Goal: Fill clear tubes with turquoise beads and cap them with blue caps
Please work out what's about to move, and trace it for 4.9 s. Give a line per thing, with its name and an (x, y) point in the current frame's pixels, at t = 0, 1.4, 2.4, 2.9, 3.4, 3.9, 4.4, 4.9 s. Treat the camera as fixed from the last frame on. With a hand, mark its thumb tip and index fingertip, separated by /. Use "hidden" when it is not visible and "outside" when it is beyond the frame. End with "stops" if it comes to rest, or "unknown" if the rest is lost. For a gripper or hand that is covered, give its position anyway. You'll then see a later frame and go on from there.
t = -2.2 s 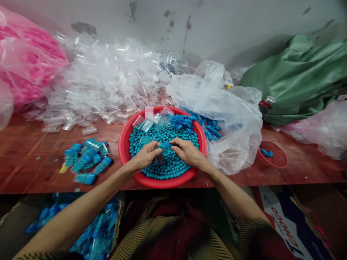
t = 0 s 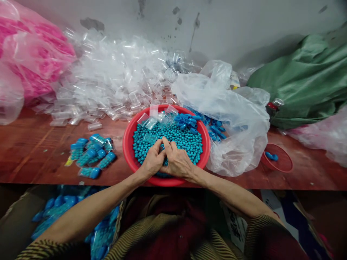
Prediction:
clear tube of turquoise beads: (163, 152) (105, 144) stops
blue cap: (163, 147) (111, 141) stops
blue cap: hidden hidden hidden (170, 141) (167, 143) (167, 144) (167, 142) (163, 144)
left hand: (169, 149)/(169, 146) (168, 151)/(166, 147) (169, 143)/(166, 141) (170, 144)/(167, 142) (170, 145)/(169, 136) (172, 147)/(169, 140) (174, 146)/(172, 137) (167, 146)/(168, 143)
right hand: (157, 163)/(161, 137) (185, 139)/(182, 141) (175, 140)/(172, 135) (175, 144)/(169, 140) (172, 145)/(166, 148) (174, 144)/(169, 138) (161, 164)/(165, 136) (157, 162)/(161, 137)

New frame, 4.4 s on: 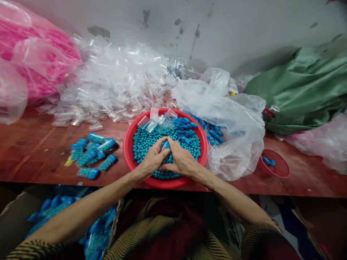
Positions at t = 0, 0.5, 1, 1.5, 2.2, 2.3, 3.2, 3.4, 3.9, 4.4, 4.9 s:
clear tube of turquoise beads: (165, 151) (163, 153) (138, 151) (113, 150) stops
blue cap: (166, 144) (162, 146) (119, 144) stops
clear tube of turquoise beads: hidden hidden hidden hidden (156, 135) (164, 146) (167, 150) (171, 148) (168, 148) stops
left hand: (173, 149)/(171, 140) (166, 149)/(167, 145) (119, 133)/(113, 124) (151, 137)/(156, 131) (158, 137)/(160, 131) (162, 142)/(164, 136) (167, 154)/(166, 153) (174, 151)/(172, 150) (176, 148)/(174, 145) (171, 146)/(168, 145) (171, 149)/(169, 144)
right hand: (160, 166)/(165, 139) (156, 164)/(160, 140) (164, 161)/(161, 152) (168, 152)/(165, 145) (172, 149)/(166, 147) (174, 149)/(166, 145) (189, 140)/(183, 139) (187, 142)/(183, 142) (185, 140)/(185, 143) (180, 142)/(178, 142) (174, 145)/(172, 146)

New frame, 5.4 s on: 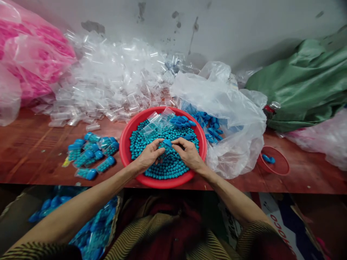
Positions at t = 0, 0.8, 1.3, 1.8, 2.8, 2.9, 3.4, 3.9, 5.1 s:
clear tube of turquoise beads: (164, 150) (164, 151) (162, 150) (165, 151) (165, 153) (166, 154) (163, 154) (164, 152) (160, 157)
blue cap: (167, 144) (167, 145) (173, 148) (168, 145) (168, 147) (169, 147) (165, 147) (166, 146) (159, 149)
left hand: (169, 149)/(167, 142) (169, 150)/(167, 138) (167, 149)/(167, 139) (169, 149)/(168, 138) (169, 151)/(170, 140) (170, 150)/(170, 141) (168, 149)/(168, 144) (169, 150)/(167, 139) (166, 152)/(164, 149)
right hand: (172, 145)/(169, 144) (172, 146)/(168, 145) (177, 151)/(173, 150) (174, 146)/(171, 148) (173, 149)/(169, 150) (173, 150)/(169, 151) (170, 152)/(168, 152) (163, 156)/(163, 140) (154, 169)/(158, 143)

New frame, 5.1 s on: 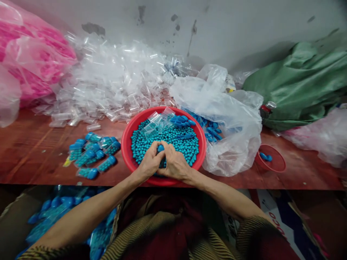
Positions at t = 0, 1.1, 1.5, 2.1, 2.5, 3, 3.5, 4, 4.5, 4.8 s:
clear tube of turquoise beads: (162, 155) (126, 152) (113, 151) stops
blue cap: (160, 148) (119, 147) stops
clear tube of turquoise beads: hidden hidden (157, 133) (164, 145) (164, 144) (160, 144) (163, 149) stops
blue cap: hidden hidden hidden hidden (180, 140) (173, 141) (166, 143) stops
left hand: (167, 151)/(165, 148) (120, 140)/(118, 133) (156, 139)/(157, 135) (174, 146)/(171, 143) (171, 144)/(169, 140) (167, 145)/(163, 145) (169, 146)/(166, 143) (168, 147)/(166, 142) (170, 148)/(168, 142) (170, 148)/(169, 139)
right hand: (156, 168)/(159, 142) (178, 141)/(176, 140) (189, 131)/(185, 126) (182, 137)/(179, 133) (184, 137)/(180, 131) (179, 141)/(180, 141) (169, 144)/(162, 142) (169, 148)/(164, 152) (173, 142)/(169, 140) (161, 163)/(163, 139)

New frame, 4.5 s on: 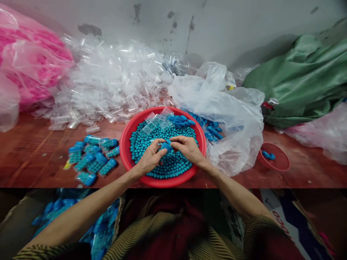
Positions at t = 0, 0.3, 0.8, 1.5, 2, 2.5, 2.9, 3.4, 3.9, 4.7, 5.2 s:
clear tube of turquoise beads: (164, 152) (162, 151) (162, 153) (135, 153) (116, 153) stops
blue cap: (165, 147) (163, 145) (161, 147) (136, 148) (118, 148) stops
clear tube of turquoise beads: hidden hidden hidden hidden hidden hidden (166, 147) (165, 154) (173, 152) (166, 151) (162, 152)
blue cap: hidden hidden hidden hidden hidden hidden hidden hidden hidden (178, 131) (173, 137)
left hand: (168, 149)/(166, 143) (169, 149)/(168, 140) (168, 150)/(167, 147) (131, 137)/(129, 129) (146, 131)/(147, 129) (152, 134)/(150, 120) (168, 146)/(168, 146) (166, 156)/(167, 150) (172, 154)/(173, 152) (169, 145)/(169, 145) (169, 147)/(166, 147)
right hand: (171, 143)/(168, 141) (160, 165)/(161, 140) (158, 165)/(159, 142) (155, 131)/(151, 131) (152, 125)/(152, 126) (171, 134)/(172, 132) (166, 148)/(163, 145) (178, 125)/(175, 119) (181, 133)/(178, 130) (179, 135)/(182, 133) (174, 142)/(172, 135)

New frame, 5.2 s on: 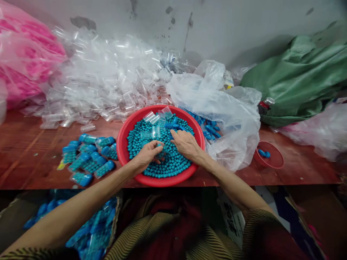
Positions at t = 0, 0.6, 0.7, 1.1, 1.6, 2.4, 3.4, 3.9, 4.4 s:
clear tube of turquoise beads: (161, 152) (160, 152) (161, 152) (160, 152) (159, 153) (161, 154) (107, 155) stops
blue cap: (171, 136) (162, 144) (163, 144) (163, 145) (161, 146) (160, 147) (112, 149) stops
clear plastic tube: hidden hidden hidden hidden hidden hidden (148, 147) (160, 141) (163, 145)
left hand: (167, 146)/(165, 146) (167, 148)/(165, 142) (167, 148)/(165, 141) (166, 148)/(164, 139) (165, 146)/(163, 142) (167, 150)/(166, 144) (140, 146)/(145, 142) (167, 145)/(168, 142) (156, 148)/(163, 139)
right hand: (172, 141)/(171, 133) (169, 146)/(162, 143) (169, 146)/(162, 144) (168, 148)/(161, 146) (168, 150)/(161, 145) (156, 165)/(159, 135) (172, 142)/(170, 136) (190, 133)/(187, 128) (180, 141)/(182, 140)

